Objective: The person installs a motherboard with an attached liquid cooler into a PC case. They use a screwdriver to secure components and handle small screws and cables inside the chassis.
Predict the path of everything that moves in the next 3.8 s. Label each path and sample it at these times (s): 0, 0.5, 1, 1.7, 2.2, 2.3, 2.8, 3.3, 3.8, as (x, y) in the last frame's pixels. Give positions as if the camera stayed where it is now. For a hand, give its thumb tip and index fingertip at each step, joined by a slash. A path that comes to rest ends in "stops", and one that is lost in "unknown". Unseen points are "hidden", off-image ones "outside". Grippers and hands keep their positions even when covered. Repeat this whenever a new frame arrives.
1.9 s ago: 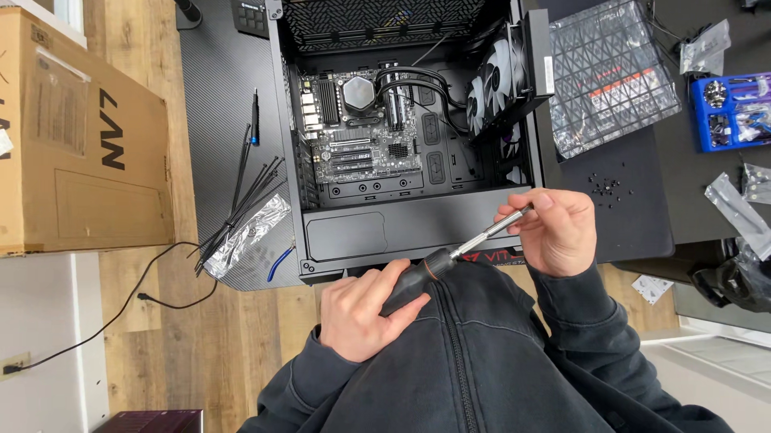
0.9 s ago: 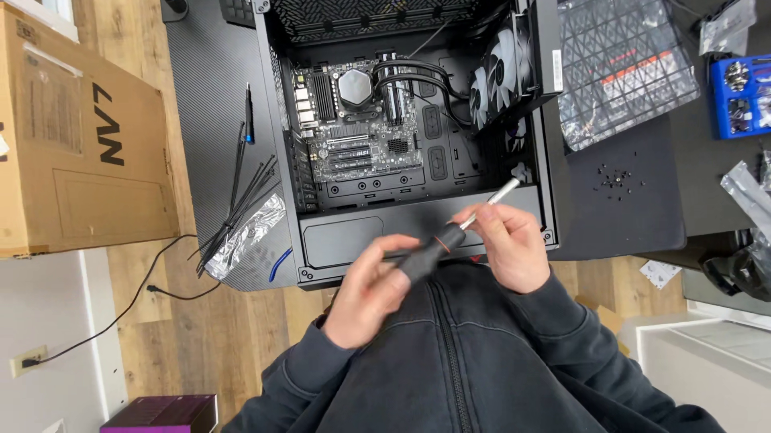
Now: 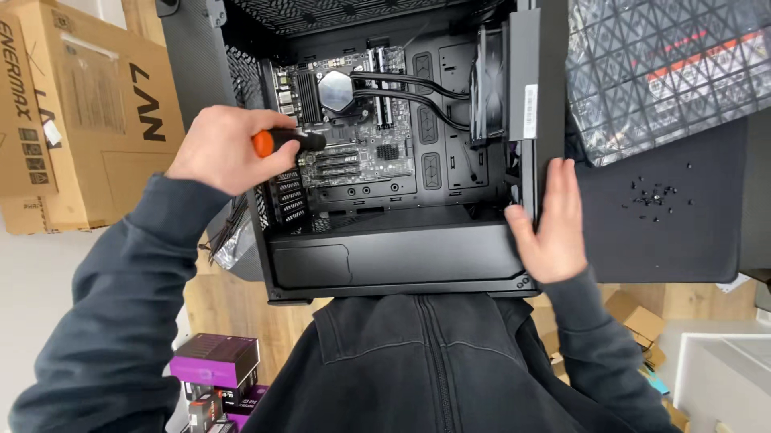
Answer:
black and orange screwdriver: (296, 141) (347, 135) (345, 136) (350, 133) (344, 145) (345, 140) (354, 140) (355, 154) (363, 147)
left hand: (292, 146)/(294, 130) (350, 144)/(346, 128) (348, 144)/(343, 130) (357, 137)/(348, 136) (327, 161)/(340, 147) (326, 161)/(339, 146) (352, 150)/(349, 137) (335, 163)/(349, 155) (350, 164)/(358, 147)
right hand: (519, 206)/(567, 163) (510, 205)/(557, 161) (508, 205)/(555, 161) (505, 207)/(551, 162) (504, 208)/(551, 164) (504, 207)/(551, 164) (507, 213)/(550, 168) (509, 214)/(553, 171) (514, 213)/(553, 170)

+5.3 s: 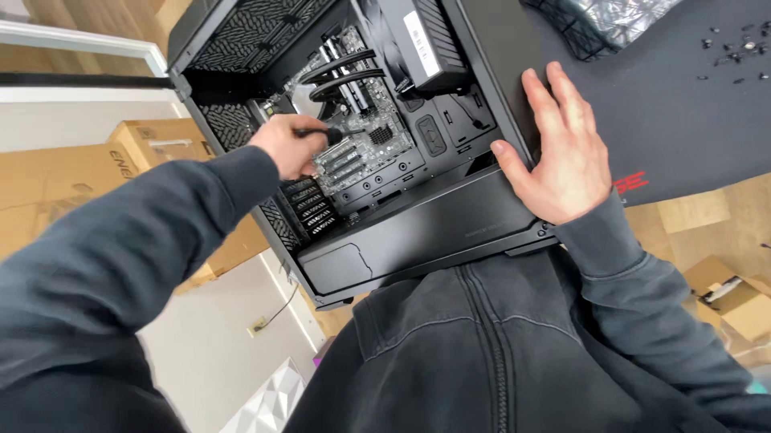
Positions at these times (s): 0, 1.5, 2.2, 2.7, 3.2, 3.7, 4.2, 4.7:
black and orange screwdriver: (330, 136) (326, 145) (326, 139) (331, 143) (271, 274) (262, 280) (327, 320) (342, 369)
small black screw: hidden hidden hidden hidden hidden hidden (454, 215) (477, 286)
left hand: (319, 150)/(327, 137) (315, 160)/(326, 137) (315, 163)/(317, 140) (324, 162)/(324, 138) (252, 314)/(251, 277) (256, 321)/(256, 291) (309, 353)/(305, 316) (324, 397)/(314, 366)
right hand: (497, 147)/(526, 76) (495, 146)/(523, 75) (555, 133)/(588, 87) (737, 86)/(742, 60) (720, 50)/(720, 46) outside (468, 222)/(476, 195) (481, 289)/(489, 263)

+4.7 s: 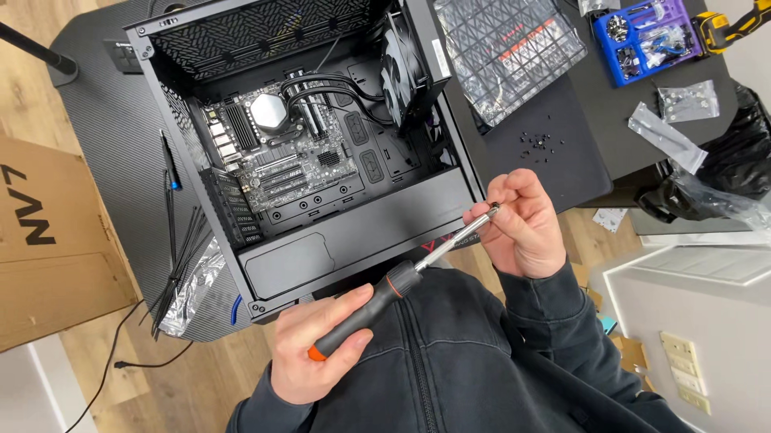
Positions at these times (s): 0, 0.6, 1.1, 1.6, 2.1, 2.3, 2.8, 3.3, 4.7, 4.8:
black and orange screwdriver: (395, 285) (392, 299) (393, 312) (385, 305) (352, 280) (277, 225) (295, 182) (306, 182) (313, 176) (308, 182)
small black screw: (495, 206) (499, 215) (499, 217) (459, 210) (417, 201) (322, 156) hidden hidden hidden hidden
left hand: (369, 327)/(364, 289) (365, 343)/(362, 302) (374, 352)/(365, 322) (378, 343)/(371, 325) (319, 309)/(333, 273) (268, 261)/(258, 231) (288, 197)/(289, 179) (301, 196)/(297, 180) (308, 190)/(305, 175) (295, 191)/(309, 180)
right hand: (496, 210)/(509, 182) (503, 220)/(514, 201) (502, 218)/(508, 208) (465, 207)/(465, 198) (423, 212)/(433, 159) (438, 193)/(460, 143) (434, 175)/(468, 135) (438, 173)/(468, 138) stops

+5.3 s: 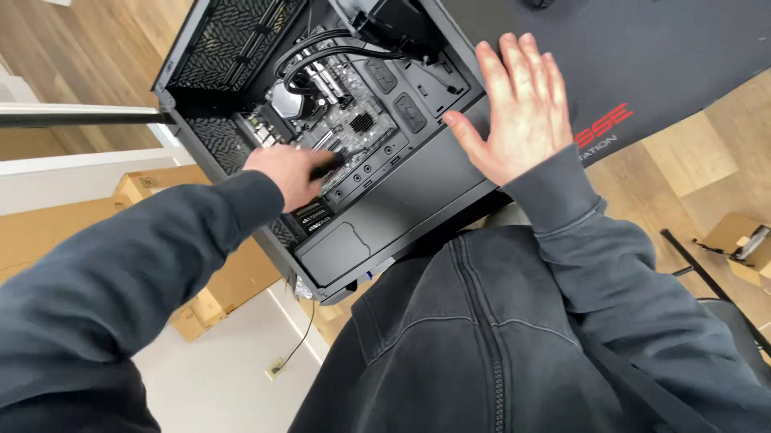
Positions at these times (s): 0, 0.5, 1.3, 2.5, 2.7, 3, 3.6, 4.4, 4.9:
black and orange screwdriver: (329, 162) (334, 159) (336, 157) (357, 250) (428, 257) (500, 269) (647, 270) (691, 271) (595, 280)
small black screw: hidden hidden hidden hidden hidden hidden (685, 46) (743, 60) (651, 118)
left hand: (307, 181)/(326, 154) (319, 176)/(330, 152) (325, 175)/(325, 154) (373, 289)/(351, 251) (441, 304)/(413, 274) (520, 322)/(483, 293) (665, 354)/(607, 289) (706, 350)/(647, 293) (568, 331)/(585, 280)
right hand: (447, 113)/(483, 46) (451, 110)/(488, 45) (450, 110)/(485, 46) (697, 24)/outside (699, 3)/outside outside (736, 16)/(689, 25) (739, 34)/(748, 60) (681, 90)/(631, 123)

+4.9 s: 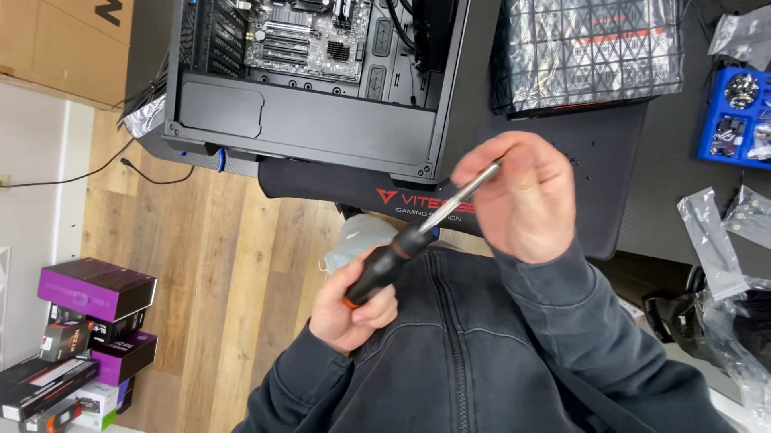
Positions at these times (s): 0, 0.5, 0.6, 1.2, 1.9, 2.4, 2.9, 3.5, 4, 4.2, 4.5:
black and orange screwdriver: (401, 250) (249, 156) (200, 128) (70, 42) outside outside outside outside outside outside outside
small black screw: (502, 160) (322, 66) (274, 38) outside hidden hidden hidden hidden hidden hidden hidden
left hand: (361, 270)/(396, 247) (202, 183)/(242, 159) (150, 150)/(194, 127) (16, 53)/(68, 43) outside outside outside outside outside outside outside
right hand: (522, 154)/(494, 157) (347, 45)/(337, 22) outside (376, 5)/(389, 5) outside (272, 1)/outside outside outside outside stops

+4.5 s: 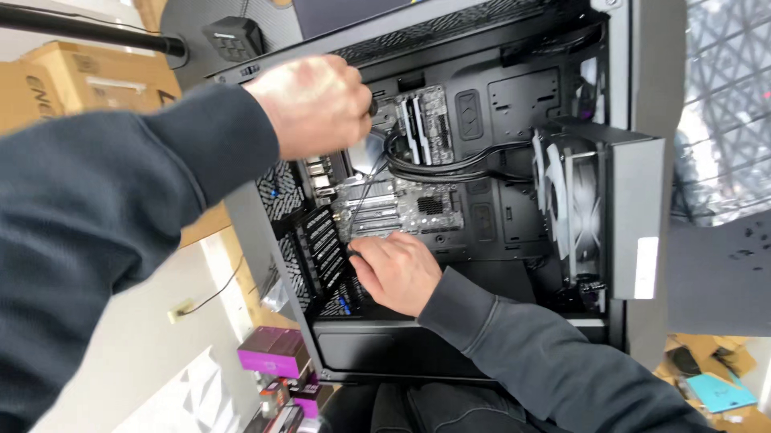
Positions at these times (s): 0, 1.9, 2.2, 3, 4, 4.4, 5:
black and orange screwdriver: (371, 107) (364, 115) (354, 103) (361, 120) (373, 114) (381, 99) (312, 220)
thin black cooler cable: (360, 201) (362, 181) (355, 181) (361, 182) (363, 187) (352, 180) (440, 175)
left hand: (331, 122)/(339, 120) (351, 128)/(366, 104) (341, 135)/(358, 109) (327, 142)/(363, 131) (351, 148)/(376, 121) (351, 132)/(369, 116) (306, 271)/(324, 218)
right hand: (355, 258)/(354, 247) (344, 259)/(344, 249) (341, 258)/(339, 248) (345, 258)/(342, 246) (340, 261)/(339, 251) (339, 253)/(334, 239) (451, 220)/(449, 211)

